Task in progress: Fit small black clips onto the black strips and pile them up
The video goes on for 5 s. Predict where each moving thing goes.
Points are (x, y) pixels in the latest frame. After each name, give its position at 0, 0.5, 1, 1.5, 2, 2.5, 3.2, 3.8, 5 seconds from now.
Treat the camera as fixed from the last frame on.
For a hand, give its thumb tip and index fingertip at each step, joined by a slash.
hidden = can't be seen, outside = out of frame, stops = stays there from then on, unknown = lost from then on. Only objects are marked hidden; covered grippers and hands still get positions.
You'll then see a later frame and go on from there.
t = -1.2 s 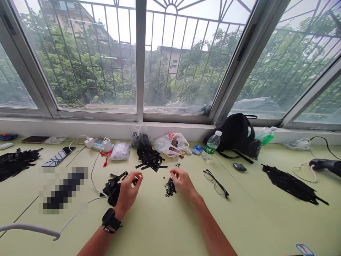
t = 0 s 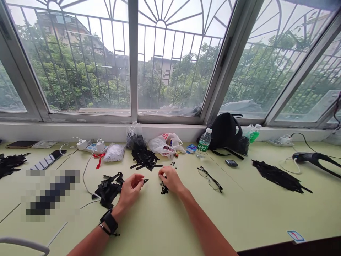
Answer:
black strip: (144, 182) (143, 179) (146, 184) (146, 198) (146, 198) (147, 195) (148, 194) (147, 194) (146, 191)
small black clip: hidden (148, 191) (146, 199) (147, 198) (147, 198) (147, 195) (148, 193) (148, 193) (146, 191)
left hand: (144, 182)/(145, 180) (143, 180)/(143, 176) (148, 182)/(147, 181) (145, 196)/(146, 193) (143, 198)/(145, 194) (145, 195)/(145, 193) (145, 196)/(150, 198) (147, 193)/(146, 195) (145, 190)/(144, 188)
right hand: (161, 176)/(160, 178) (150, 187)/(148, 189) (148, 181)/(149, 186) (149, 196)/(153, 198) (149, 196)/(153, 199) (149, 193)/(153, 196) (151, 190)/(154, 191) (151, 190)/(149, 190) (152, 191)/(148, 192)

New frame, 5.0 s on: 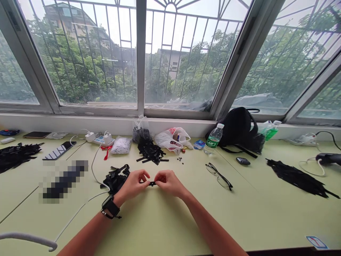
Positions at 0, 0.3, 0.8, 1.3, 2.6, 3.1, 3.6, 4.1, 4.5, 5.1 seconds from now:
small black clip: hidden hidden hidden hidden hidden (167, 179) (166, 179) (154, 175) (152, 180) (153, 179)
left hand: (151, 182)/(150, 180) (150, 183)/(150, 182) (149, 183)/(150, 182) (151, 186)/(157, 186) (154, 192)/(157, 174) (154, 191)/(156, 172) (155, 193)/(158, 174) stops
right hand: (158, 184)/(154, 184) (159, 185)/(154, 186) (159, 185)/(155, 186) (158, 175)/(161, 176) (171, 182)/(169, 182) (171, 182)/(169, 182) (169, 179)/(168, 181) (158, 178)/(155, 177) (157, 182)/(153, 183) (157, 183)/(153, 179)

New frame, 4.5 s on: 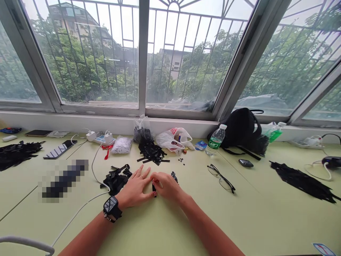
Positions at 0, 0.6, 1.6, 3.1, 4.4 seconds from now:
black strip: (154, 187) (154, 186) (156, 177) hidden hidden
small black clip: (153, 181) (154, 180) (157, 173) hidden hidden
left hand: (157, 195)/(158, 175) (157, 195)/(157, 174) (152, 174)/(154, 168) (135, 170)/(139, 166) (144, 167)/(142, 165)
right hand: (157, 183)/(154, 184) (157, 184)/(154, 180) (157, 176)/(157, 172) (162, 170)/(160, 170) (165, 175)/(164, 176)

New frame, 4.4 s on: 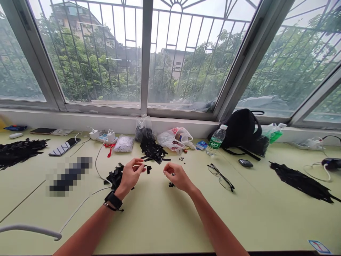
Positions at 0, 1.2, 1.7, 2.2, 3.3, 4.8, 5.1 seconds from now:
black strip: (146, 168) (131, 182) (131, 183) (142, 165) (156, 174) (152, 182) (152, 182)
left hand: (145, 165)/(144, 163) (130, 160)/(134, 160) (134, 159)/(135, 159) (140, 162)/(144, 159) (148, 177)/(155, 179) (151, 180)/(153, 179) (150, 181)/(153, 179)
right hand: (166, 173)/(165, 174) (160, 182)/(157, 182) (158, 183)/(153, 183) (155, 182)/(152, 177) (156, 174)/(157, 174) (157, 182)/(154, 182) (158, 182)/(154, 183)

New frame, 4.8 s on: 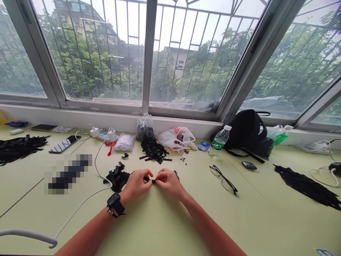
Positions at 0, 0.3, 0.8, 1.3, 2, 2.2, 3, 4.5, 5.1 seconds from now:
small black clip: hidden hidden hidden hidden (174, 173) (173, 173) (164, 172) (154, 180) (155, 178)
left hand: (151, 180)/(153, 178) (150, 181)/(153, 179) (153, 184)/(160, 183) (154, 184)/(161, 178) (154, 186)/(158, 175) (155, 187)/(158, 173) (157, 190)/(159, 173) (156, 189)/(159, 172) (154, 188)/(159, 173)
right hand: (158, 181)/(154, 182) (158, 182)/(155, 183) (168, 171)/(166, 170) (178, 173)/(174, 173) (178, 174)/(174, 174) (177, 174)/(173, 175) (166, 174)/(165, 174) (156, 183)/(155, 188) (155, 184)/(156, 189)

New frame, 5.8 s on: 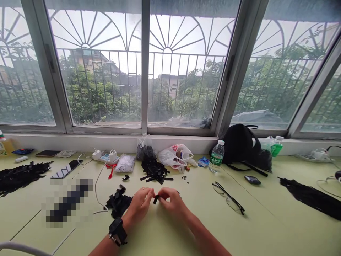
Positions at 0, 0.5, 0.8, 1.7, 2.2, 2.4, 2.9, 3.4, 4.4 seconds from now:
black strip: (156, 199) (157, 202) (155, 210) hidden hidden hidden hidden hidden hidden
black strip: hidden hidden hidden (156, 182) (156, 193) (155, 192) (153, 193) stops
small black clip: (157, 197) (157, 199) (157, 204) hidden hidden hidden hidden hidden hidden
small black clip: hidden hidden hidden hidden hidden hidden hidden (170, 196) (158, 205)
left hand: (153, 191)/(156, 201) (157, 197)/(157, 201) (147, 191)/(147, 188) (140, 189)/(147, 184) (153, 191)/(155, 191) (155, 191)/(156, 191) (156, 192)/(155, 194) (153, 192)/(155, 190) (151, 193)/(155, 190)
right hand: (159, 198)/(160, 199) (157, 200)/(156, 198) (158, 204)/(157, 203) (159, 201)/(155, 192) (153, 202)/(153, 185) (157, 192)/(154, 190) (171, 180)/(172, 185) (172, 197)/(170, 199) (162, 206)/(158, 205)

